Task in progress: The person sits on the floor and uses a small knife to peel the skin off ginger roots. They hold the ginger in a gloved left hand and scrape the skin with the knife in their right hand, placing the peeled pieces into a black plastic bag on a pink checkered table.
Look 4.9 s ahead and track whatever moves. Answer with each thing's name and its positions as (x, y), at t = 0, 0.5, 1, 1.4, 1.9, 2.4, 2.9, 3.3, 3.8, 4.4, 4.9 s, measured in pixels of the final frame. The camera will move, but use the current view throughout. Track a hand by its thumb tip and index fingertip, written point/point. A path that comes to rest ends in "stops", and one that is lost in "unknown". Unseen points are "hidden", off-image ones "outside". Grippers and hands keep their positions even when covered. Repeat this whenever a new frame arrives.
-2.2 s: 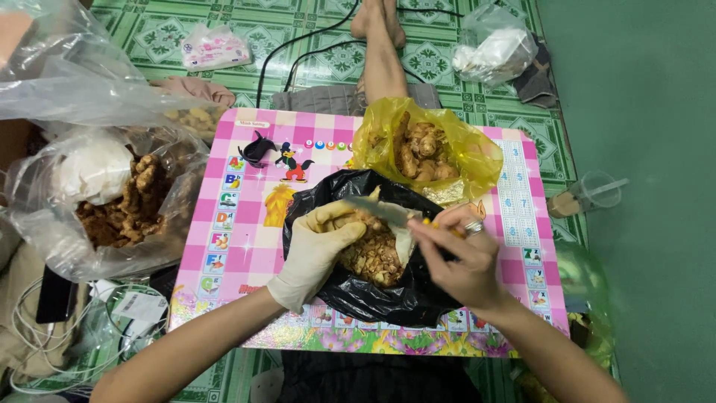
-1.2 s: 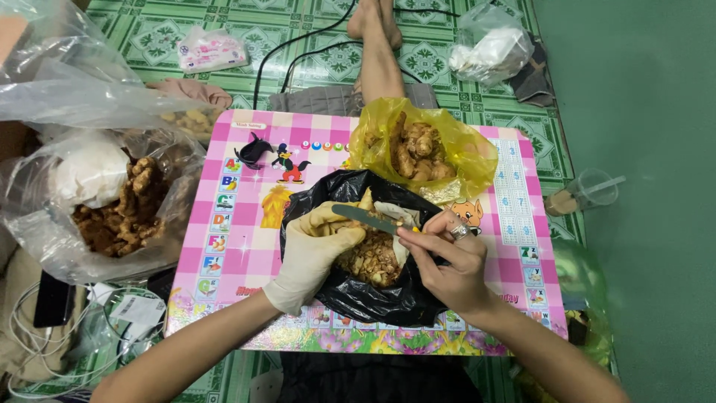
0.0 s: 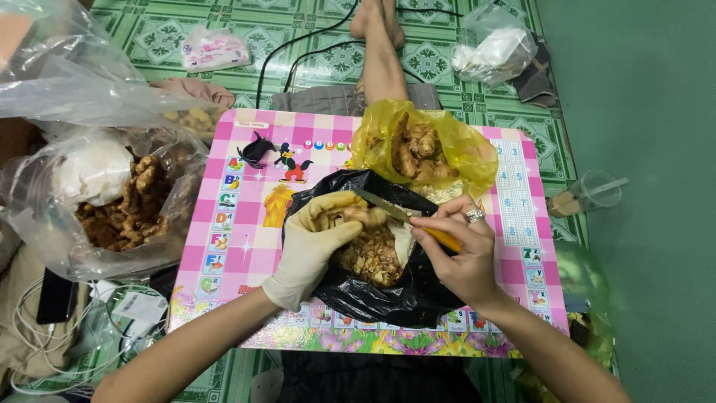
left hand: (358, 228)/(351, 200) (369, 231)/(364, 196) (377, 237)/(371, 206) (375, 236)/(375, 210) (379, 243)/(370, 212) (374, 234)/(366, 213) (378, 237)/(372, 208) (377, 232)/(372, 213) (378, 235)/(376, 212) (376, 240)/(369, 215) (372, 243)/(364, 218)
right hand: (415, 228)/(412, 219) (400, 248)/(399, 238) (394, 257)/(390, 225) (395, 262)/(386, 235) (394, 258)/(385, 235) (407, 243)/(395, 220) (396, 259)/(385, 232) (398, 249)/(387, 228) (416, 243)/(399, 225) (399, 250)/(385, 228) (415, 248)/(401, 230)

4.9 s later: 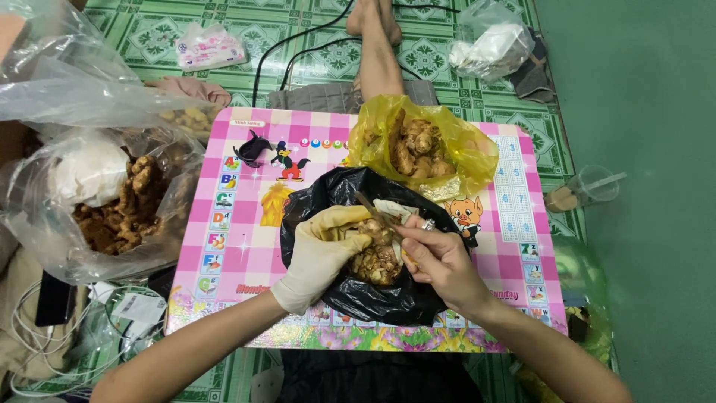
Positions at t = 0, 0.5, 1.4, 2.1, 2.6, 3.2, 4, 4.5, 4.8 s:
left hand: (368, 241)/(360, 215) (376, 240)/(370, 220) (365, 233)/(356, 189) (373, 244)/(361, 198) (372, 247)/(356, 210) (366, 240)/(355, 201) (365, 245)/(350, 215) stops
right hand: (411, 245)/(397, 227) (418, 234)/(406, 202) (404, 241)/(396, 210) (398, 261)/(382, 229) (392, 252)/(379, 224) (403, 250)/(391, 214) (397, 253)/(380, 219) (400, 254)/(380, 222) (400, 258)/(381, 225)

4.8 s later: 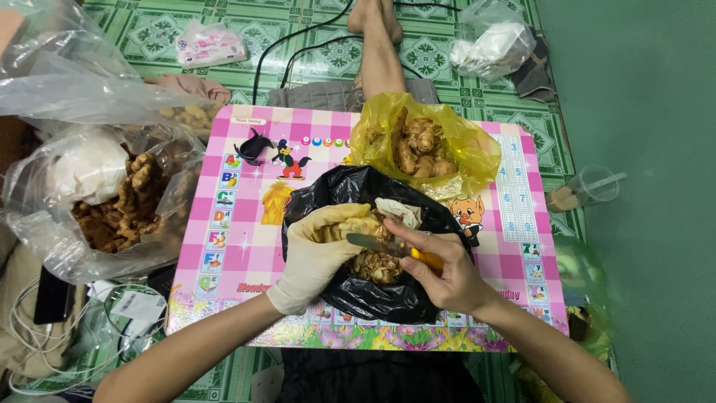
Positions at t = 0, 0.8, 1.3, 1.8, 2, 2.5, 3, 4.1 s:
left hand: (367, 245)/(353, 210) (371, 246)/(356, 214) (373, 257)/(353, 231) (373, 256)/(356, 229) (375, 245)/(365, 206) (371, 236)/(365, 203) (373, 241)/(369, 208) (370, 230)/(365, 201)
right hand: (402, 258)/(383, 226) (401, 255)/(382, 223) (401, 257)/(389, 232) (412, 246)/(395, 224) (425, 234)/(407, 206) (401, 258)/(392, 213) (419, 241)/(406, 211) (405, 252)/(397, 220)

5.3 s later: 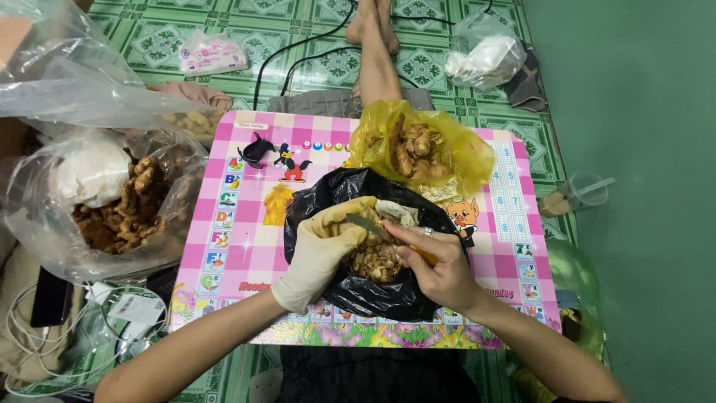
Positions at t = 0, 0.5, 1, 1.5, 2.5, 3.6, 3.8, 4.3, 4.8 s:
left hand: (370, 228)/(369, 201) (368, 223)/(370, 199) (374, 227)/(372, 203) (371, 224)/(371, 203) (374, 225)/(367, 197) (371, 232)/(367, 206) (366, 222)/(366, 194) (376, 259)/(373, 208) (375, 249)/(368, 208)
right hand: (400, 248)/(384, 229) (417, 227)/(406, 196) (400, 252)/(382, 223) (400, 252)/(379, 230) (394, 253)/(382, 218) (403, 244)/(400, 203) (419, 237)/(422, 189) (404, 255)/(392, 206) (402, 253)/(390, 201)

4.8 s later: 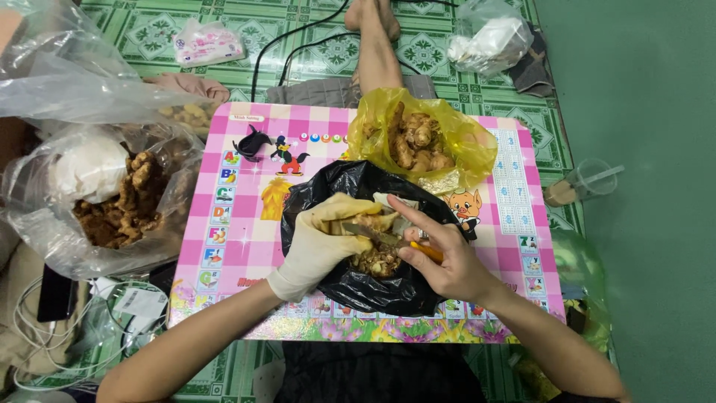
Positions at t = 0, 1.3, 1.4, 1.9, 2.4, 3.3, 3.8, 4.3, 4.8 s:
left hand: (376, 246)/(370, 205) (377, 239)/(370, 199) (377, 245)/(367, 203) (375, 241)/(367, 199) (369, 232)/(367, 188) (383, 239)/(376, 195) (380, 242)/(372, 200) (380, 241)/(371, 198) (378, 240)/(371, 194)
right hand: (403, 251)/(391, 197) (400, 237)/(400, 194) (405, 235)/(402, 195) (398, 240)/(387, 208) (415, 232)/(416, 187) (400, 246)/(385, 206) (396, 238)/(378, 211) (394, 241)/(375, 211) (400, 239)/(392, 198)

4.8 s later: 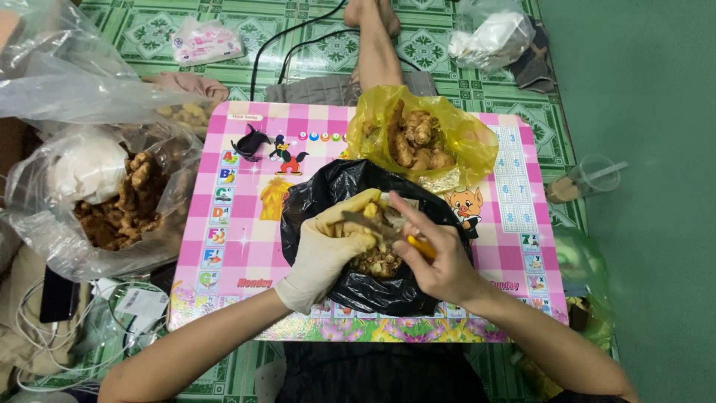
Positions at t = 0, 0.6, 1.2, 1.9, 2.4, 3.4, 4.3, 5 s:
left hand: (376, 240)/(369, 195) (380, 237)/(371, 196) (380, 240)/(364, 195) (377, 246)/(372, 207) (379, 241)/(376, 211) (373, 219)/(371, 189) (381, 226)/(373, 194) (381, 240)/(373, 212)
right hand: (398, 239)/(390, 198) (395, 239)/(385, 200) (408, 232)/(401, 191) (393, 251)/(374, 207) (394, 248)/(374, 208) (404, 229)/(442, 165) (394, 244)/(390, 195) (400, 238)/(384, 209)

